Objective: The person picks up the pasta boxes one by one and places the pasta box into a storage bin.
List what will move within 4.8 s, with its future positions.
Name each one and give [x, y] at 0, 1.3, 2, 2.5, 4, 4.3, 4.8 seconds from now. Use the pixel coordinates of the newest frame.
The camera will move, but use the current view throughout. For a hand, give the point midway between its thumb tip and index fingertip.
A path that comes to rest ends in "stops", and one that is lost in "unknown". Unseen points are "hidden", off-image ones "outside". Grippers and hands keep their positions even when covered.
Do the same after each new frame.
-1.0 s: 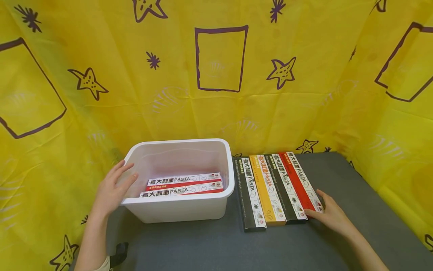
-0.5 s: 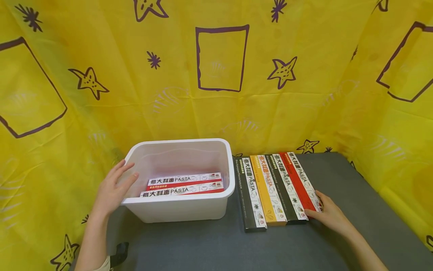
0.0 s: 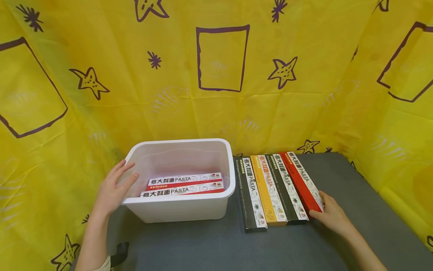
red pasta box: [302, 183] [304, 180] [307, 179] [306, 175] [265, 157] [252, 159] [227, 162]
right hand: [314, 203] [316, 195] [320, 193] [322, 188] [286, 172] [274, 172] [249, 171]

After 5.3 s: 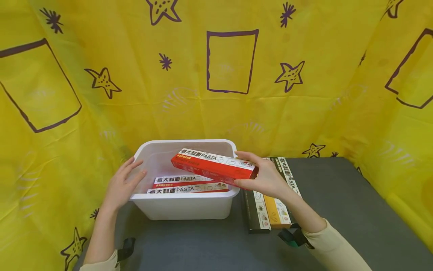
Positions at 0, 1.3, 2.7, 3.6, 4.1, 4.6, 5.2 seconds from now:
red pasta box: [213, 166] [192, 175] stops
right hand: [233, 169] [214, 155] [288, 193] [296, 204] stops

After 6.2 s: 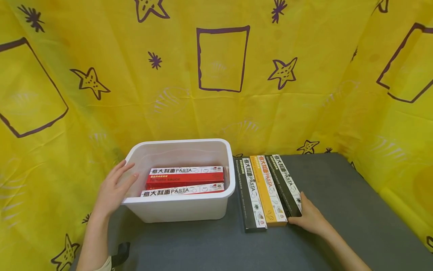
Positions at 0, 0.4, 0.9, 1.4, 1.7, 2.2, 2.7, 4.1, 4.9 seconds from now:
black pasta box: [285, 186] [287, 185] [290, 184] [293, 183] [293, 181] [288, 175] [275, 167] [222, 170] [200, 181]
right hand: [294, 207] [297, 203] [301, 200] [306, 197] [308, 194] [303, 188] [293, 180] [245, 178] [226, 177]

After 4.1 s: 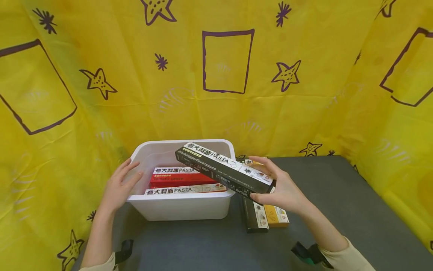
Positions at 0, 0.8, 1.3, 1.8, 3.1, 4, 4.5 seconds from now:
black pasta box: [225, 170] [204, 180] [195, 180] [184, 186] stops
yellow pasta box: [276, 214] [276, 214] [276, 214] [276, 214] [276, 214] [276, 214] [270, 188]
right hand: [248, 177] [229, 176] [212, 170] [215, 162] [267, 195] [275, 207] [274, 208]

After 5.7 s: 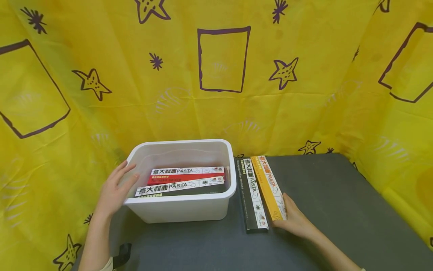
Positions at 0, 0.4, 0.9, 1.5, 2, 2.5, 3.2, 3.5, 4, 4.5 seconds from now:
yellow pasta box: [269, 188] [269, 189] [271, 188] [274, 188] [276, 184] [273, 175] [261, 165] [252, 161] [231, 168] [214, 168]
right hand: [278, 209] [276, 210] [279, 208] [284, 204] [287, 199] [285, 191] [274, 181] [267, 178] [252, 180] [234, 170]

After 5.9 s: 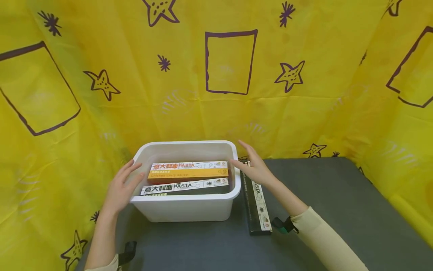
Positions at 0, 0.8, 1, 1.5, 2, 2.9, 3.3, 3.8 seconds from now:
right hand: [233, 150] [256, 187] [257, 193] [258, 207] [257, 215] [256, 217] [257, 217] [261, 214]

